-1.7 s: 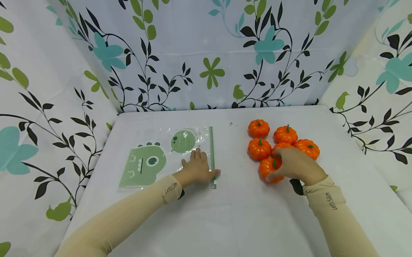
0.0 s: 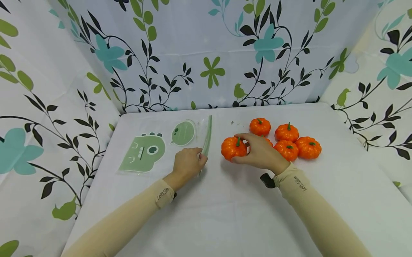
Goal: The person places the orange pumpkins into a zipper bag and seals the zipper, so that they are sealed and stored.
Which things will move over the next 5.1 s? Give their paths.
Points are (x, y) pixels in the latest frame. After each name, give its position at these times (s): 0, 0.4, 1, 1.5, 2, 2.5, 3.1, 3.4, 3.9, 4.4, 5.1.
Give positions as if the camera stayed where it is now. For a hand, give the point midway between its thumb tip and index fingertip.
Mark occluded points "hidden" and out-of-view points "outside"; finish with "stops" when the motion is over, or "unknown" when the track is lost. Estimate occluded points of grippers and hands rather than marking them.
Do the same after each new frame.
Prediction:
small orange pumpkin: (234, 149) (215, 145) (210, 151) (204, 147) (199, 146) (194, 144) (178, 143) (177, 143) (165, 138) stops
right hand: (229, 148) (213, 144) (206, 152) (203, 149) (206, 149) (205, 149) (200, 151) (199, 152) (206, 151) (247, 134) (257, 146)

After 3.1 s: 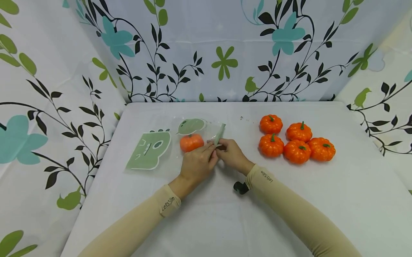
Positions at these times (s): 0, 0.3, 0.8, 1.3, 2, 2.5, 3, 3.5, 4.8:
small orange pumpkin: (192, 143) (191, 143) (182, 140) stops
small orange pumpkin: (271, 146) (271, 146) (271, 146) (271, 146) (271, 146) (271, 146) (264, 145) (236, 146) (205, 143)
right hand: (208, 146) (207, 147) (214, 147) (259, 132) (268, 144) (268, 147) (262, 145) (234, 146) (207, 145)

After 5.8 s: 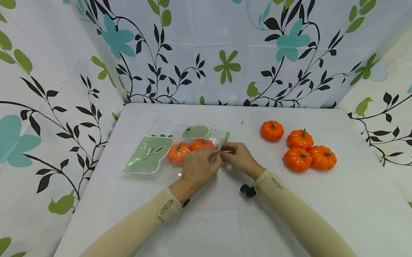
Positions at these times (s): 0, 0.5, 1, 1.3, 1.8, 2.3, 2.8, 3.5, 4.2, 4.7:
small orange pumpkin: (202, 148) (189, 148) (181, 154) stops
small orange pumpkin: (298, 159) (298, 159) (298, 159) (298, 159) (298, 159) (298, 159) (297, 159) (282, 158) (225, 154) (210, 148)
right hand: (215, 150) (209, 152) (211, 153) (233, 154) (285, 149) (296, 155) (297, 162) (281, 160) (223, 154) (211, 152)

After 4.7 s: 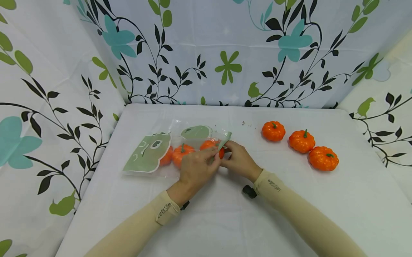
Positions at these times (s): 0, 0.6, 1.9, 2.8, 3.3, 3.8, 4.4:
small orange pumpkin: (212, 149) (204, 147) (190, 137) stops
small orange pumpkin: (273, 131) (273, 131) (273, 131) (273, 131) (273, 131) (272, 130) (260, 138)
right hand: (212, 153) (211, 148) (200, 147) (251, 126) (268, 122) (271, 130) (258, 137)

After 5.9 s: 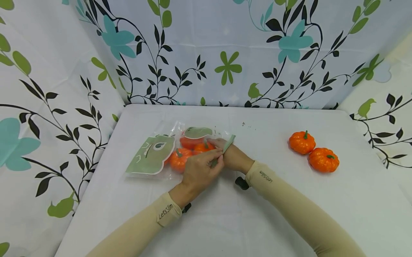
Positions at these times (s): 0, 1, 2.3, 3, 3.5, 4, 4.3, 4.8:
small orange pumpkin: (204, 150) (191, 149) stops
small orange pumpkin: (323, 160) (323, 160) (323, 160) (323, 160) (323, 160) (323, 160) (320, 163) (295, 162)
right hand: (205, 148) (220, 155) (231, 150) (300, 141) (319, 152) (319, 158) (315, 161) (291, 161)

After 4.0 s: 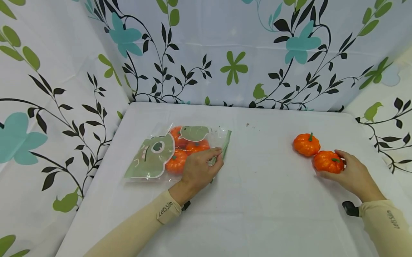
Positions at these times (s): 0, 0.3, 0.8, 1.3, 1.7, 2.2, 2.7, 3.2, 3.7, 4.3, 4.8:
small orange pumpkin: (328, 163) (325, 166) (300, 164) (262, 160) (234, 157) (220, 153) (211, 151) (207, 151) (204, 154) (193, 157) (196, 155)
right hand: (323, 161) (320, 164) (296, 163) (256, 157) (227, 156) (214, 154) (209, 151) (214, 153) (214, 159) (213, 166) (216, 160)

